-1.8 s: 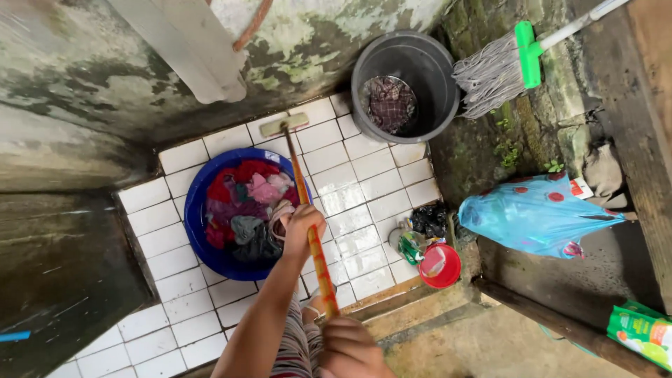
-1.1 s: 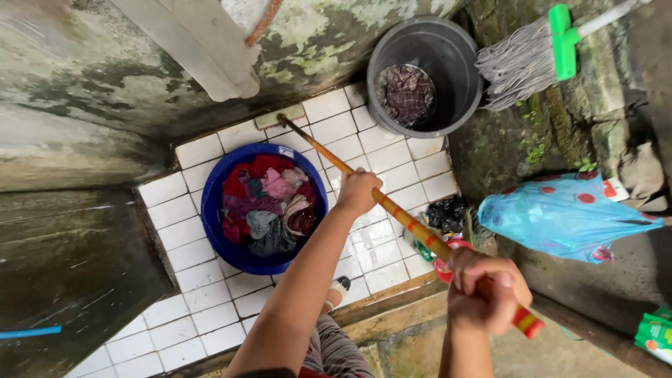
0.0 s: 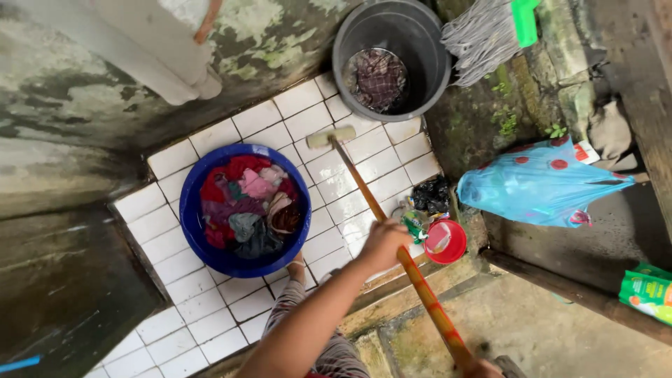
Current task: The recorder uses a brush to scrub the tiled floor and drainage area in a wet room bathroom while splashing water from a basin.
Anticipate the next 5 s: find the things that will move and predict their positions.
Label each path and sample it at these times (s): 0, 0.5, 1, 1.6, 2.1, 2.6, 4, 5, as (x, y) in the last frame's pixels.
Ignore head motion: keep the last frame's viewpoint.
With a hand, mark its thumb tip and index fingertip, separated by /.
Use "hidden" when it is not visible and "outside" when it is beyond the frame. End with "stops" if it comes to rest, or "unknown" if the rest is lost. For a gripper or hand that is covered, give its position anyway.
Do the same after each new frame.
long-handled scrub brush with orange striped handle: (383, 220) (443, 250) (438, 262) (547, 263) (460, 309) (375, 340) (233, 224) (160, 209)
blue plastic basin of soaking laundry: (245, 210) (245, 210) (245, 210) (245, 210) (245, 210) (245, 210) (245, 210) (264, 213)
left hand: (400, 245)/(402, 245) (446, 271)/(445, 271) (441, 299)/(442, 299) (522, 246)/(526, 248) (440, 334)/(441, 337) (357, 362)/(359, 365) (243, 230)/(241, 228) (81, 259)/(82, 262)
right hand: (457, 355)/(440, 345) outside unknown

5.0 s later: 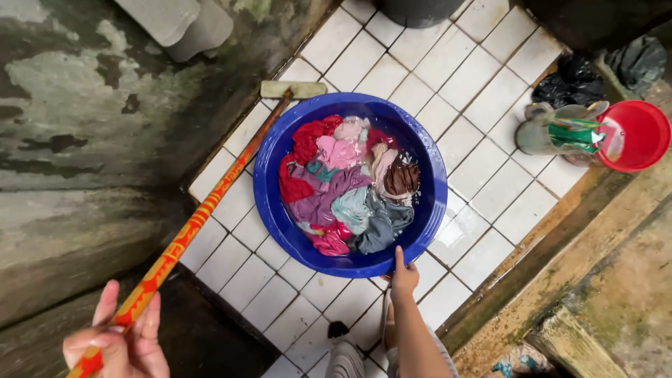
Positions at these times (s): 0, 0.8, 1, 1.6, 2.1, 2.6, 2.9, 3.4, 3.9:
long-handled scrub brush with orange striped handle: (205, 210) (205, 191) (206, 192) (221, 202) (201, 194) (368, 238) (383, 375) outside (242, 259)
blue plastic basin of soaking laundry: (350, 185) (369, 152) (372, 123) (375, 111) (376, 79) (367, 76) stops
left hand: (104, 330)/(110, 335) (54, 250)/(86, 246) (52, 245)/(83, 242) (84, 255)/(102, 253) (129, 291)/(131, 297) (369, 204)/(350, 202) (377, 316)/(382, 316) (344, 315)/(349, 314) (339, 181)/(336, 169)
right hand: (398, 249)/(393, 259) (407, 219)/(398, 229) (436, 173)/(441, 187) (389, 188)/(386, 192) (427, 138)/(442, 140) outside outside outside unknown

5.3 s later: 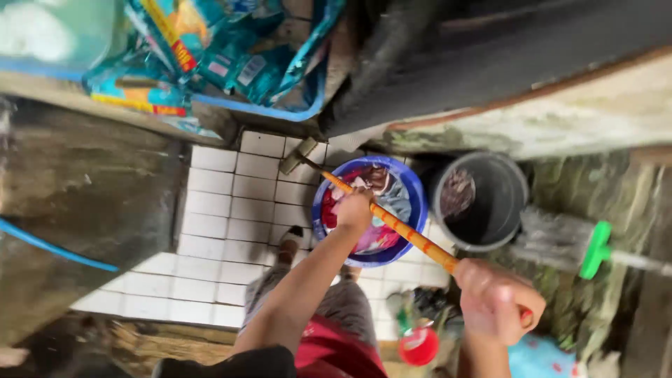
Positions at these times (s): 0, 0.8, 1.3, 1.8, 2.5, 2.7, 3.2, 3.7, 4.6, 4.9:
long-handled scrub brush with orange striped handle: (378, 211) (317, 211) (347, 181) (343, 191) (328, 202) (343, 197) (319, 198) (331, 182) (272, 220) (288, 216)
left hand: (365, 205)/(366, 198) (306, 200)/(306, 196) (338, 173)/(337, 167) (334, 179)/(334, 177) (322, 186)/(323, 184) (336, 185)/(334, 181) (309, 188)/(309, 185) (321, 174)/(321, 169) (278, 202)/(279, 199) (292, 205)/(292, 199)
right hand: (491, 288)/(482, 303) (404, 225)/(411, 249) (454, 213)/(458, 229) (445, 229)/(451, 247) (411, 261)/(418, 271) (436, 250)/(441, 263) (409, 205)/(422, 220) (425, 215)/(435, 227) (340, 279)/(350, 285) (370, 270)/(380, 283)

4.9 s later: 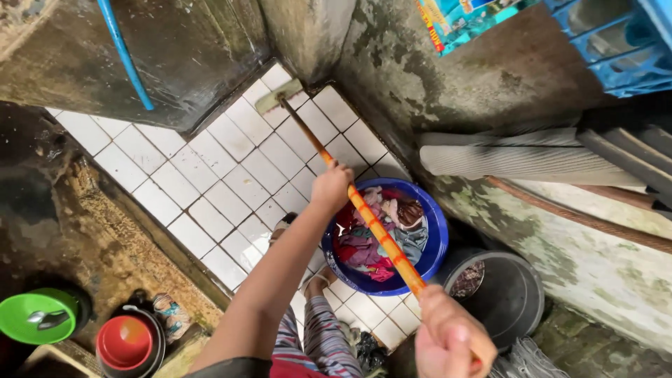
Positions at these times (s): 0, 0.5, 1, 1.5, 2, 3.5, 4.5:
long-handled scrub brush with orange striped handle: (352, 192) (365, 197) (370, 217) (340, 192) (331, 187) (196, 146) (317, 228)
left hand: (342, 183)/(346, 178) (357, 189)/(357, 186) (358, 207)/(357, 203) (329, 181)/(329, 178) (328, 177)/(327, 173) (240, 157)/(237, 156) (310, 225)/(309, 221)
right hand: (454, 326)/(443, 345) (485, 337)/(462, 358) (501, 354)/(473, 362) (453, 301)/(432, 316) (450, 292)/(428, 305) (247, 173)/(276, 199) unknown

